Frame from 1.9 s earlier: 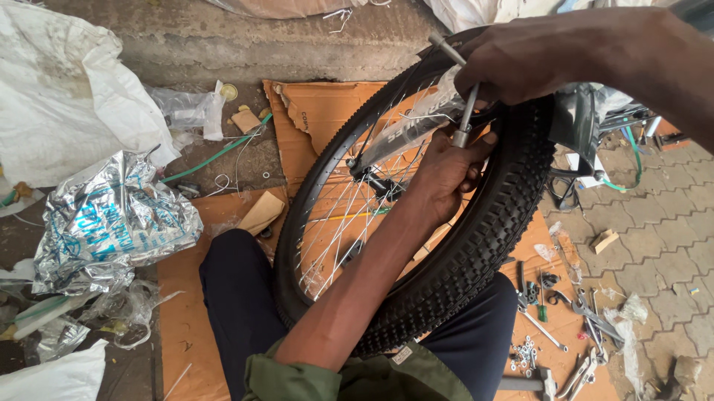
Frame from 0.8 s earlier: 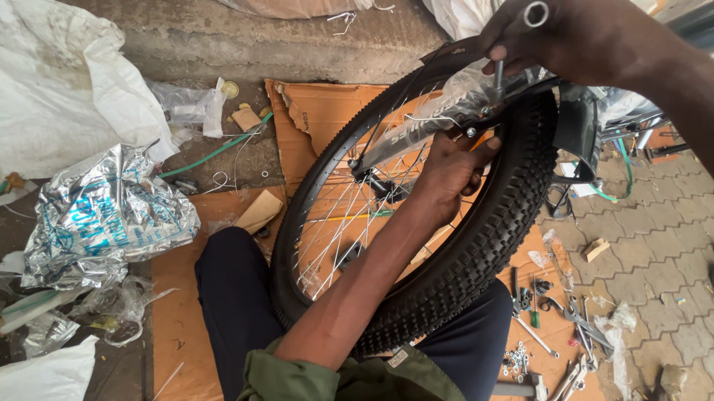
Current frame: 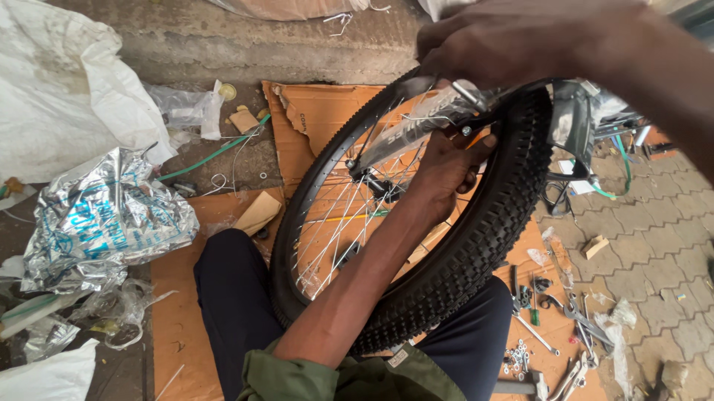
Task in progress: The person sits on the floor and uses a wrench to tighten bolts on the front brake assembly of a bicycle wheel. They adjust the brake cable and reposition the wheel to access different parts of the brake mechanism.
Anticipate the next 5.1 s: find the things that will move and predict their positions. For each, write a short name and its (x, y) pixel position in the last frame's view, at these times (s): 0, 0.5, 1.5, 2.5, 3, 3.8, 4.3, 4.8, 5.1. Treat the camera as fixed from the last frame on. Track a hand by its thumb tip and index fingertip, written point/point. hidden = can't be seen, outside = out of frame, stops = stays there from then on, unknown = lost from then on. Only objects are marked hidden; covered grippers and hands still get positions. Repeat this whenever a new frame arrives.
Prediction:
silver three-way socket wrench: (457, 78) (431, 74) (441, 81) (446, 74) (441, 78) (454, 73) (462, 68) (450, 71) (438, 78)
left hand: (498, 140)/(479, 129) (500, 140)/(481, 129) (500, 140)/(488, 131) (500, 143)/(489, 146) (502, 142)/(487, 145) (501, 145)/(494, 139) (502, 145)/(494, 150) (503, 143)/(483, 165) (504, 144)/(483, 164)
right hand: (446, 68)/(425, 68) (442, 64)/(464, 55) (435, 81)/(417, 79) (443, 72)/(461, 77) (460, 91)/(433, 92) (429, 79)/(412, 95) (438, 86)/(437, 72) (414, 95)/(467, 87) (418, 77)/(456, 77)

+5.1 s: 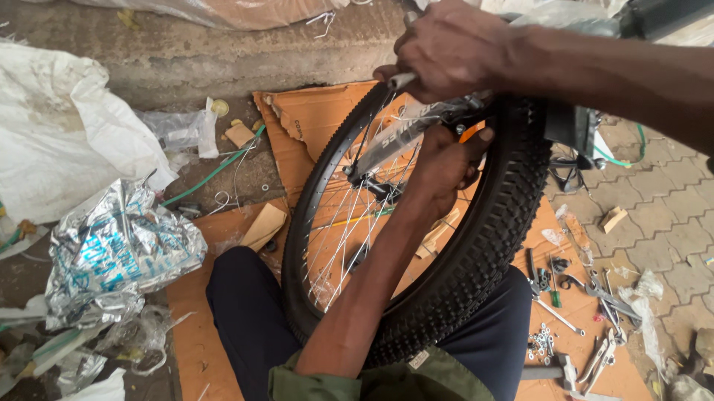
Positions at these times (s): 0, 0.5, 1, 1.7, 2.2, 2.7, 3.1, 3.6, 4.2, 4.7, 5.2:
silver three-way socket wrench: (415, 74) (434, 69) (423, 79) (417, 73) (426, 64) (356, 59) (589, 57) (521, 73) (520, 30) (634, 38) (579, 1)
bicycle with knobby black front tire: (415, 206) (422, 206) (416, 209) (408, 199) (407, 202) (407, 209) (407, 203) (407, 201) (410, 204) (408, 202) (401, 198)
left hand: (492, 132)/(473, 155) (493, 141)/(487, 134) (486, 137)/(478, 144) (443, 142)/(422, 133) (457, 130)/(417, 107) (488, 122)/(446, 101) (481, 124)/(450, 116) (482, 122)/(449, 107) (484, 83)/(471, 82) (495, 96)/(495, 77) (457, 118)/(446, 91)
right hand: (394, 76)/(434, 71) (415, 96)/(420, 79) (412, 97)/(398, 74) (417, 80)/(393, 68) (446, 72)/(432, 58) (371, 71)/(373, 63) (543, 80)/(569, 54) (537, 83)/(526, 50) (519, 52)/(528, 45) (615, 63)/(618, 59) outside

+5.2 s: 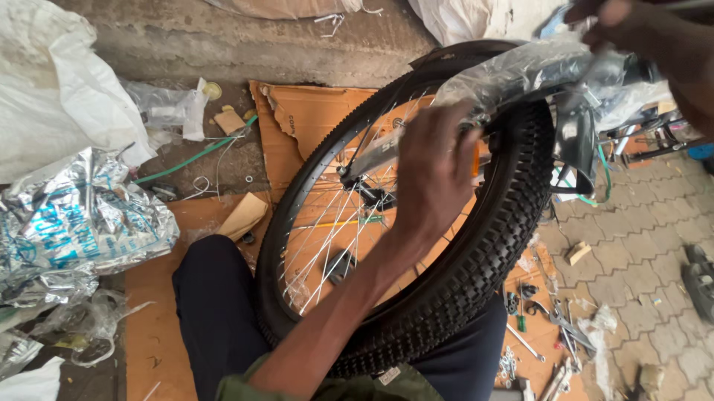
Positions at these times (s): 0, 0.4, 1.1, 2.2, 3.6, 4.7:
silver three-way socket wrench: (602, 42) (496, 39) (446, 74) (444, 78) (439, 82) (437, 95)
bicycle with knobby black front tire: (404, 207) (404, 207) (403, 212) (404, 214) (404, 211) (397, 222)
left hand: (472, 135)/(466, 108) (459, 155)/(426, 151) (491, 155)/(488, 138) (493, 151)/(491, 137) (491, 150)/(487, 136) (486, 155)/(482, 139)
right hand: (591, 3)/(573, 9) (475, 63)/(469, 53) (430, 92)/(421, 82) (430, 65)/(429, 57) (443, 81)/(429, 68) (440, 96)/(421, 90)

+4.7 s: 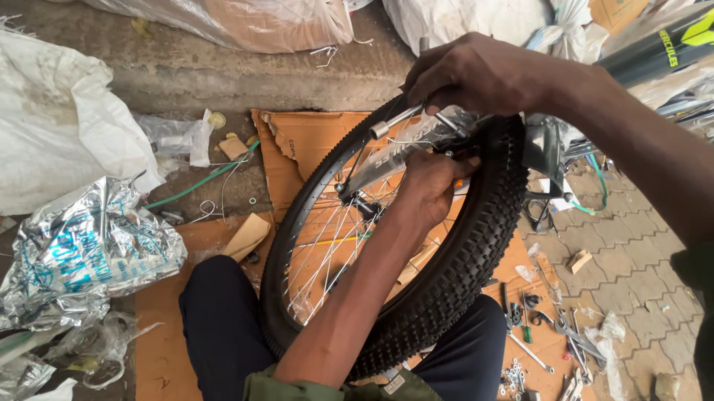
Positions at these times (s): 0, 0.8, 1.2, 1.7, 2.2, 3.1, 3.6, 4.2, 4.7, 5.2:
silver three-way socket wrench: (424, 106) (421, 103) (407, 107) (424, 98) (414, 106) (400, 98) (416, 125) (418, 119) (417, 117) (412, 122)
bicycle with knobby black front tire: (394, 228) (394, 227) (396, 230) (396, 226) (394, 227) (399, 214) (403, 224) stops
left hand: (476, 161)/(471, 146) (478, 161)/(470, 152) (479, 163)/(473, 148) (449, 171)/(426, 159) (423, 133)/(386, 127) (420, 70)/(403, 81) (400, 67)/(406, 70) (384, 52)/(414, 88) (392, 77)/(395, 103) (379, 74)/(384, 108)
right hand: (427, 107)/(409, 102) (427, 97)/(423, 100) (421, 102)/(428, 100) (421, 101)/(410, 91) (419, 114)/(412, 103) (466, 161)/(487, 140) (480, 137)/(494, 150) (488, 153)/(482, 130) (478, 161)/(480, 136) (473, 162)/(480, 141)

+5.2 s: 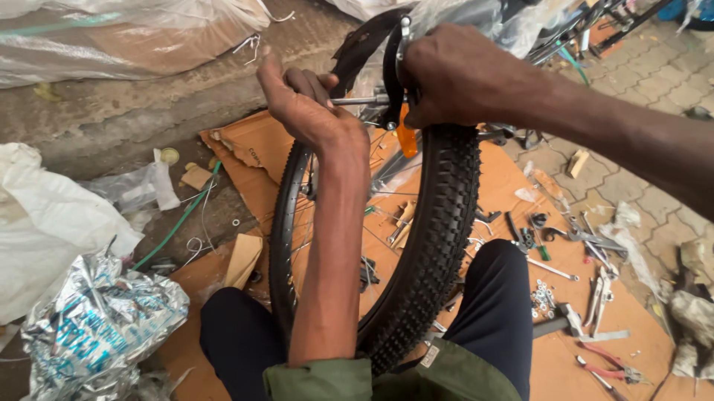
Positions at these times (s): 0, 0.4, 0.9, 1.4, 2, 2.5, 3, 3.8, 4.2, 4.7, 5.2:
silver three-way socket wrench: (332, 101) (334, 103) (333, 98) (335, 104) (328, 106) (332, 104) (271, 103) outside hidden hidden hidden
bicycle with knobby black front tire: (374, 206) (377, 201) (378, 203) (383, 209) (380, 204) (381, 205) (386, 202) (411, 199) (384, 199) (376, 203) (362, 203)
left hand: (277, 64)/(296, 99) (291, 99)/(292, 132) (300, 82)/(310, 92) (340, 69)/(351, 103) (333, 125)/(341, 107) (344, 123)/(341, 93) (270, 97)/(272, 90) (397, 41)/(402, 17) (433, 50)/(439, 23) (453, 54)/(440, 49) (408, 133)/(378, 125)
right hand: (416, 118)/(417, 93) (413, 119)/(416, 96) (415, 110)/(416, 85) (415, 119)/(422, 92) (414, 117)/(420, 88) (417, 119)/(420, 86) (468, 32)/(461, 23) outside outside outside outside

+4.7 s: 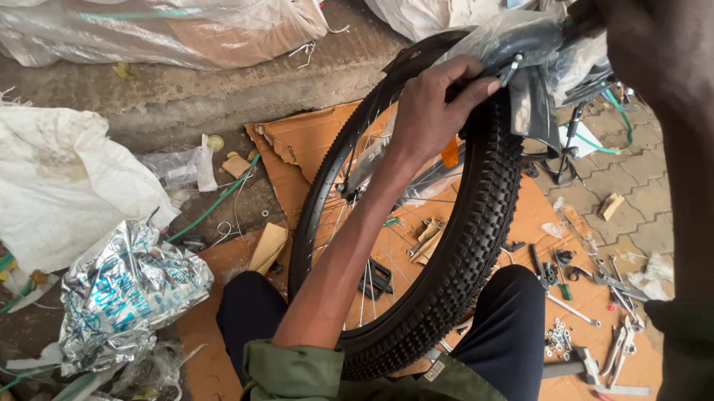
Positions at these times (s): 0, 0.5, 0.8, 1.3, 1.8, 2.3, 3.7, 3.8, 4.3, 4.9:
silver three-way socket wrench: hidden hidden (430, 50) (383, 78) (390, 85) (391, 81) (390, 84) (394, 83) hidden hidden
bicycle with knobby black front tire: (404, 212) (391, 209) (392, 213) (396, 217) (397, 214) (400, 212) (403, 210) (407, 211) (401, 209) (417, 205)
left hand: (495, 85)/(483, 79) (443, 150)/(415, 140) (456, 137)/(431, 119) (456, 134)/(435, 108) (461, 133)/(455, 113) (462, 132)/(457, 115) (465, 133)/(461, 121) (466, 131)/(460, 120) (448, 122)/(442, 113) (441, 115)/(431, 111)
right hand: outside/(582, 3) outside/(535, 4) (417, 62)/(419, 55) (383, 104)/(401, 91) (369, 76)/(381, 78) (377, 77)/(383, 78) (378, 83)/(388, 88) (376, 86)/(386, 90) (387, 65)/(381, 51) (568, 144)/(574, 136)

